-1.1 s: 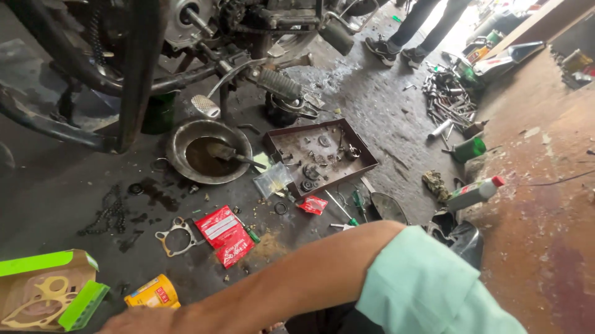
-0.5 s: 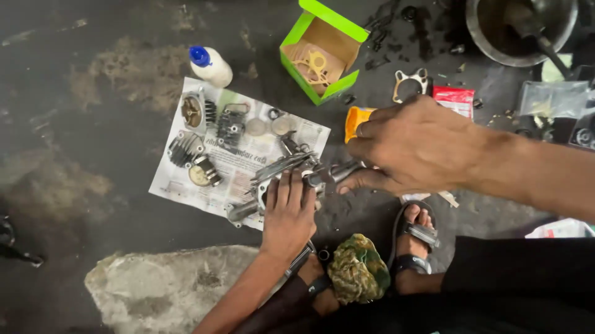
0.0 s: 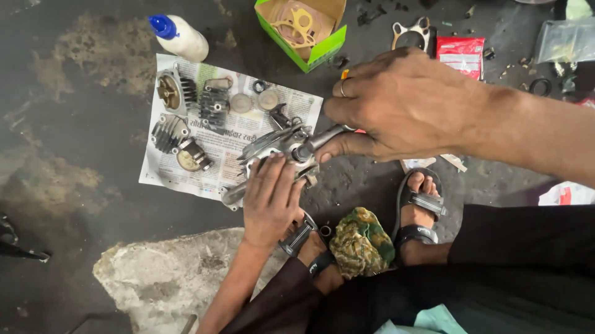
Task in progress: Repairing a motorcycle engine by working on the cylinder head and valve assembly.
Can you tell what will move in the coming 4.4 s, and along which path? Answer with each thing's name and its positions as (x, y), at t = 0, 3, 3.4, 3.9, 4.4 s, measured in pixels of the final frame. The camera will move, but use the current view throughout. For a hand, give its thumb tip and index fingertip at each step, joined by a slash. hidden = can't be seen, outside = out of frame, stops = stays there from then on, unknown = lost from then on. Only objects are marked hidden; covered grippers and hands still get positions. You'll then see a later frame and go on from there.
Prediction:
finned metal cylinder head: (279, 165) (264, 141) (244, 159) (265, 156) (284, 154)
red valve spring compressor with T-handle: (325, 139) (332, 45) (313, 144) (320, 118) (327, 124)
left hand: (303, 182)/(294, 165) (287, 148)/(280, 137) (282, 179)/(280, 153) (291, 170)/(283, 148) (302, 176)/(278, 144)
right hand: (332, 161)/(348, 114) (283, 112)/(293, 107) (355, 148)/(328, 93) (344, 141)/(317, 91) (344, 147)/(316, 88)

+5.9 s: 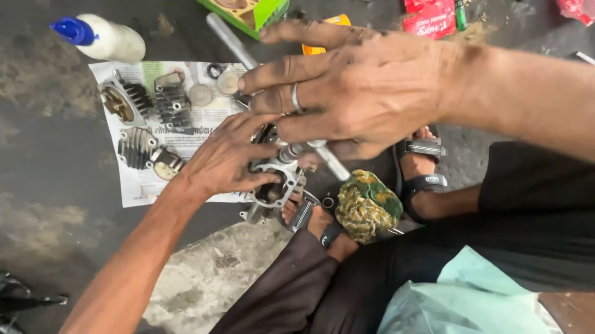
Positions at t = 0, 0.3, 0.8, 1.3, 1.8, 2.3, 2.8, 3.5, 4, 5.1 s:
finned metal cylinder head: (276, 172) (277, 186) (279, 188) (273, 166) (265, 170) (266, 162) (278, 144) (291, 151) (298, 154) (290, 151)
red valve spring compressor with T-handle: (302, 141) (290, 118) (329, 113) (296, 123) (312, 122) (307, 110) (278, 53) (304, 96) (303, 99) (258, 71)
left hand: (275, 182)/(275, 154) (277, 177)/(278, 152) (279, 177)/(275, 150) (274, 173)/(264, 152) (270, 175)/(266, 150) (258, 163)/(265, 134) (275, 151)/(264, 119) (297, 162)/(283, 128) (302, 164)/(288, 136) (296, 148)/(285, 135)
right hand: (323, 165)/(281, 127) (289, 173)/(276, 133) (274, 172)/(289, 119) (379, 202)/(394, 173) (277, 159)/(274, 142) (273, 149)/(269, 132) (272, 127)/(262, 108) (291, 144)/(278, 123) (295, 145)/(284, 123) (280, 109)/(295, 86)

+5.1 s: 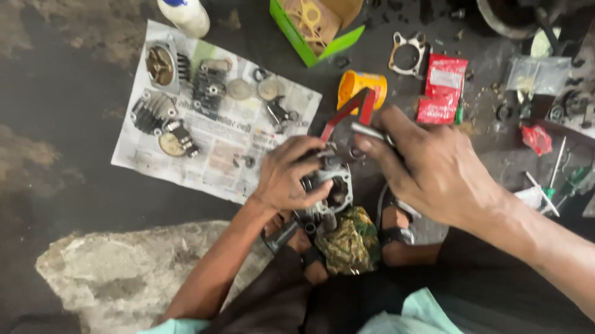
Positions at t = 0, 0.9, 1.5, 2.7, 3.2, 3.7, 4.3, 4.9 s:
finned metal cylinder head: (323, 184) (320, 182) (330, 185) (304, 160) (307, 155) (308, 154) (321, 162) (306, 171)
red valve spring compressor with T-handle: (363, 116) (353, 133) (365, 138) hidden hidden (380, 146) (371, 97) (379, 124)
left hand: (328, 183)/(324, 169) (326, 184)/(316, 170) (330, 185)/(322, 168) (320, 177)/(305, 148) (326, 177)/(296, 143) (321, 174)/(296, 147) (321, 170)/(303, 140) (316, 169)/(307, 129)
right hand: (370, 149)/(383, 137) (381, 138)/(397, 140) (360, 120)/(358, 130) unknown

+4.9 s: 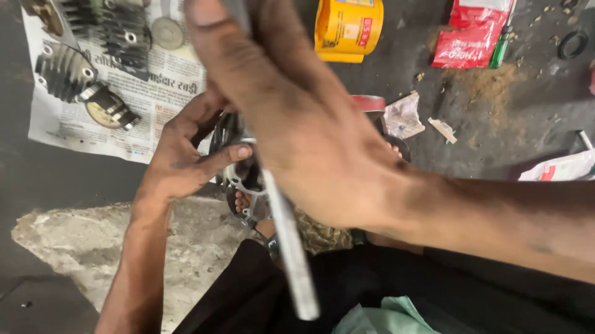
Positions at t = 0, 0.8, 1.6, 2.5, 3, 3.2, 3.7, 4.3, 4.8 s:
finned metal cylinder head: (240, 158) (242, 152) (229, 148) (223, 175) (235, 162) (230, 161) (241, 158) (244, 156) (248, 155)
red valve spring compressor with T-handle: (279, 139) (250, 138) (290, 131) (333, 174) (318, 162) (327, 165) (329, 173) (341, 188) (326, 192)
left hand: (251, 157)/(240, 96) (255, 186)/(208, 108) (253, 186)/(206, 111) (248, 210)/(214, 135) (254, 201)/(237, 147) (281, 200)/(236, 142) (284, 172)/(228, 124) (289, 177)/(239, 135) (290, 182)/(242, 131)
right hand: (255, 44)/(216, 32) (263, 88)/(216, 97) (319, 158)/(264, 122) (297, 163)/(270, 154) (294, 165)/(265, 145) (302, 165)/(268, 144) (312, 167)/(274, 151) (329, 168)/(286, 155) (303, 170)/(280, 157)

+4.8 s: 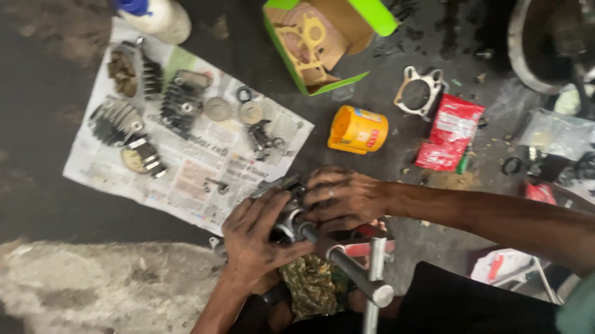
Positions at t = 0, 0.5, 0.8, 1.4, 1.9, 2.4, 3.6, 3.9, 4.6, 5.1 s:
finned metal cylinder head: (284, 213) (287, 217) (286, 214) (280, 217) (276, 205) (274, 213) (268, 217) (268, 219) (268, 233) (267, 231)
red valve spring compressor with T-handle: (344, 255) (341, 256) (339, 249) (315, 225) (303, 206) (307, 223) (322, 215) (315, 217) (308, 226) (312, 230)
small green-handled screwdriver: (464, 161) (464, 161) (464, 161) (457, 155) (435, 185) hidden (382, 223) (364, 224) (346, 221) (328, 229)
left hand: (315, 242)/(284, 194) (313, 238)/(283, 194) (314, 235)/(282, 193) (294, 221)/(275, 189) (289, 209)/(270, 178) (284, 217)/(265, 180) (283, 220)/(257, 183) (281, 223)/(261, 186) (281, 226)/(272, 193) (283, 238)/(270, 196)
right hand: (324, 232)/(308, 219) (325, 237)/(303, 219) (328, 234)/(306, 216) (458, 163)/(467, 155) (448, 208)/(441, 203) (304, 296)/(300, 281) (330, 283)/(339, 177) (331, 267)/(307, 201) (331, 247)/(297, 227) (330, 237)/(307, 216)

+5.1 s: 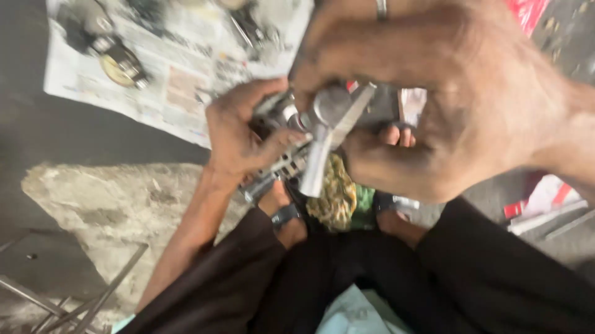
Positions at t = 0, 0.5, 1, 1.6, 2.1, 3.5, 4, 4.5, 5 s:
finned metal cylinder head: (282, 130) (280, 128) (139, 115) (131, 115) (124, 109) (132, 112) (126, 103) (148, 121) (134, 120)
red valve spring compressor with T-handle: (330, 107) (342, 116) (65, 121) (25, 102) (180, 20) (185, 94) (169, 95) (122, 84) (171, 95)
small green-handled screwdriver: (358, 107) (365, 118) (64, 97) (37, 126) hidden (270, 89) (228, 142) (197, 130) (194, 122)
left hand: (302, 137)/(280, 85) (288, 159)/(241, 88) (159, 155)/(69, 66) (153, 148)/(88, 60) (149, 147)/(65, 53) (174, 149)/(79, 74) (113, 115)/(103, 90) (70, 108)/(74, 86) (137, 105)/(128, 86)
right hand: (360, 114)/(321, 85) (326, 150)/(330, 59) (14, 129)/(31, 63) outside (117, 61)/(174, 53) (233, 87)/(229, 49) (227, 151)/(212, 123) (189, 136)/(175, 114) (172, 127)/(166, 111)

